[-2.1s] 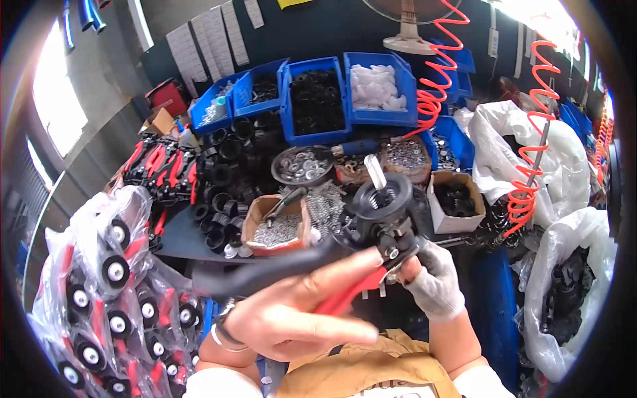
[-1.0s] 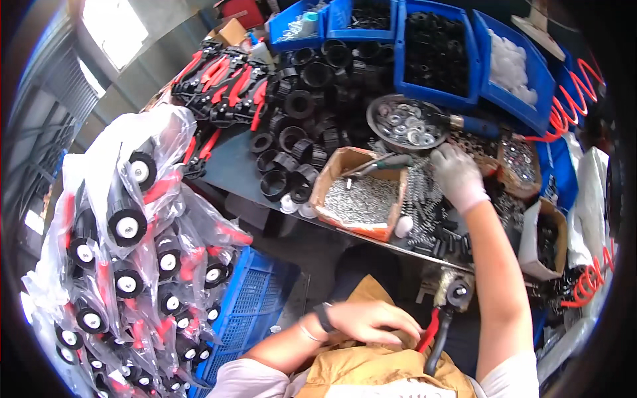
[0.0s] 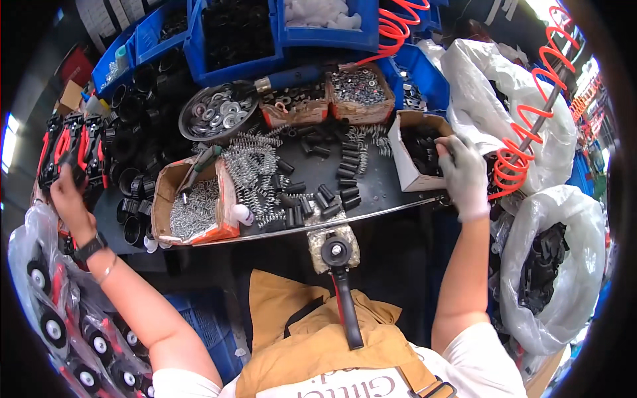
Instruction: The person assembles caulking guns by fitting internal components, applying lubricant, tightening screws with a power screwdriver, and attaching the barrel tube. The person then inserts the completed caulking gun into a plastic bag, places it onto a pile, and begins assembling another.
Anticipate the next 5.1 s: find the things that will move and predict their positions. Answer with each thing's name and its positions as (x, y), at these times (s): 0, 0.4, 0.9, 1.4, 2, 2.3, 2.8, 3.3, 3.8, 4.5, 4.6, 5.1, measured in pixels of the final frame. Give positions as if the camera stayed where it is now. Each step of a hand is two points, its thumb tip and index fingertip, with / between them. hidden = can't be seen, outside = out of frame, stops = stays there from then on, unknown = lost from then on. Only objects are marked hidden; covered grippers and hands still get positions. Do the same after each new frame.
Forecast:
black threaded barrel cap: (70, 167) (223, 254) (339, 245) stops
small white squeeze bottle: (242, 214) (242, 214) (242, 214) (269, 211) (316, 206) (357, 182) (366, 226) (360, 244) (354, 251) (360, 251) (359, 251) (251, 209)
small black threaded plastic plug: hidden hidden hidden hidden hidden (200, 29) (327, 247) (335, 257) (329, 256) (330, 258) (329, 257) (306, 262)
left hand: (63, 172)/(70, 170) (177, 251)/(201, 211) (353, 267)/(323, 244) (245, 151)/(231, 149) (241, 49)/(237, 47) (211, 22)/(202, 22) (332, 267)/(313, 227) (333, 277)/(321, 245) (318, 258)/(324, 245) (322, 259)/(324, 248) (320, 258)/(323, 247) (297, 269)/(300, 253)
right hand: (438, 149)/(443, 145) (445, 163)/(452, 158) (373, 219)/(376, 213) (276, 204)/(267, 181) (321, 231)/(321, 201) (367, 184)/(359, 168) (372, 218)/(370, 208) (377, 241)/(367, 233) (370, 249)/(361, 242) (375, 251)/(368, 243) (375, 250)/(367, 244) (258, 222)/(252, 198)

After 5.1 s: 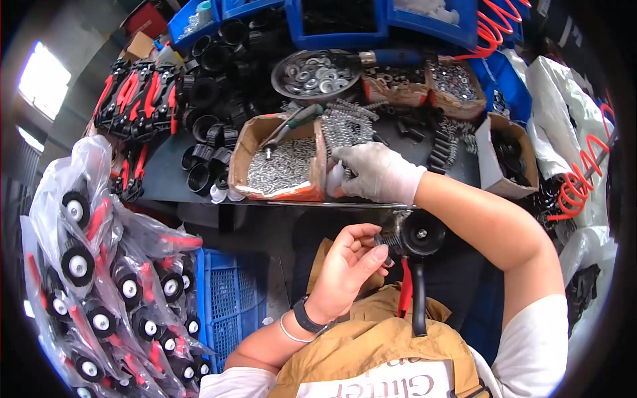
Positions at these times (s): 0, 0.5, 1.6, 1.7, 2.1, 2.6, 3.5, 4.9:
black threaded barrel cap: (422, 234) (422, 234) (423, 233) (426, 232) (422, 228) (422, 230) (424, 232) (439, 235)
blue pneumatic ratchet driver: (389, 57) (380, 57) (485, 236) (481, 246) (477, 249) (486, 244) (476, 258) (392, 59)
left hand: (379, 247)/(380, 232) (418, 246)/(432, 219) (422, 261)/(425, 217) (425, 263)/(429, 216) (444, 251)/(416, 210) (444, 250)/(420, 215) (445, 252)/(415, 217) (453, 246)/(453, 207)
right hand: (341, 193)/(336, 168) (369, 69)/(371, 48) (481, 257)/(478, 218) (478, 267)/(477, 230) (466, 265)/(469, 239) (473, 262)/(474, 231) (457, 276)/(471, 240) (388, 70)/(371, 50)

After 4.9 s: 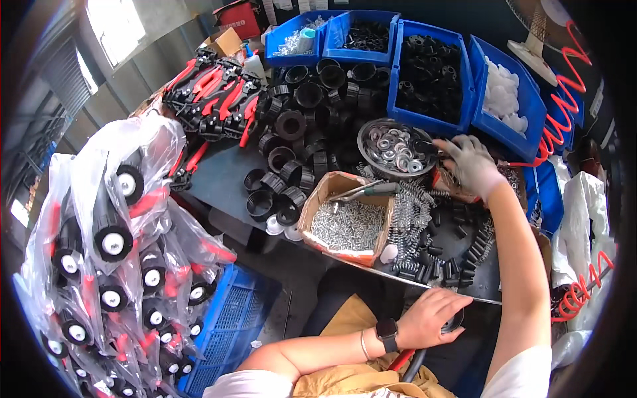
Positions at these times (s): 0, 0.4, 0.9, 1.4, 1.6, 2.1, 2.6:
black threaded barrel cap: (451, 317) (445, 312) (436, 309) (441, 313) stops
left hand: (460, 328)/(470, 297) (454, 322)/(461, 296) (446, 316)/(452, 299) (487, 196)/(493, 180) (503, 112)/(498, 106) (475, 63)/(477, 52) (369, 139)/(377, 132)
right hand: (450, 163)/(441, 141) (424, 330)/(427, 320) (444, 310)/(449, 300) (491, 193)/(488, 188) (493, 190)/(493, 183) (456, 323)/(457, 315) (438, 323)/(458, 306)

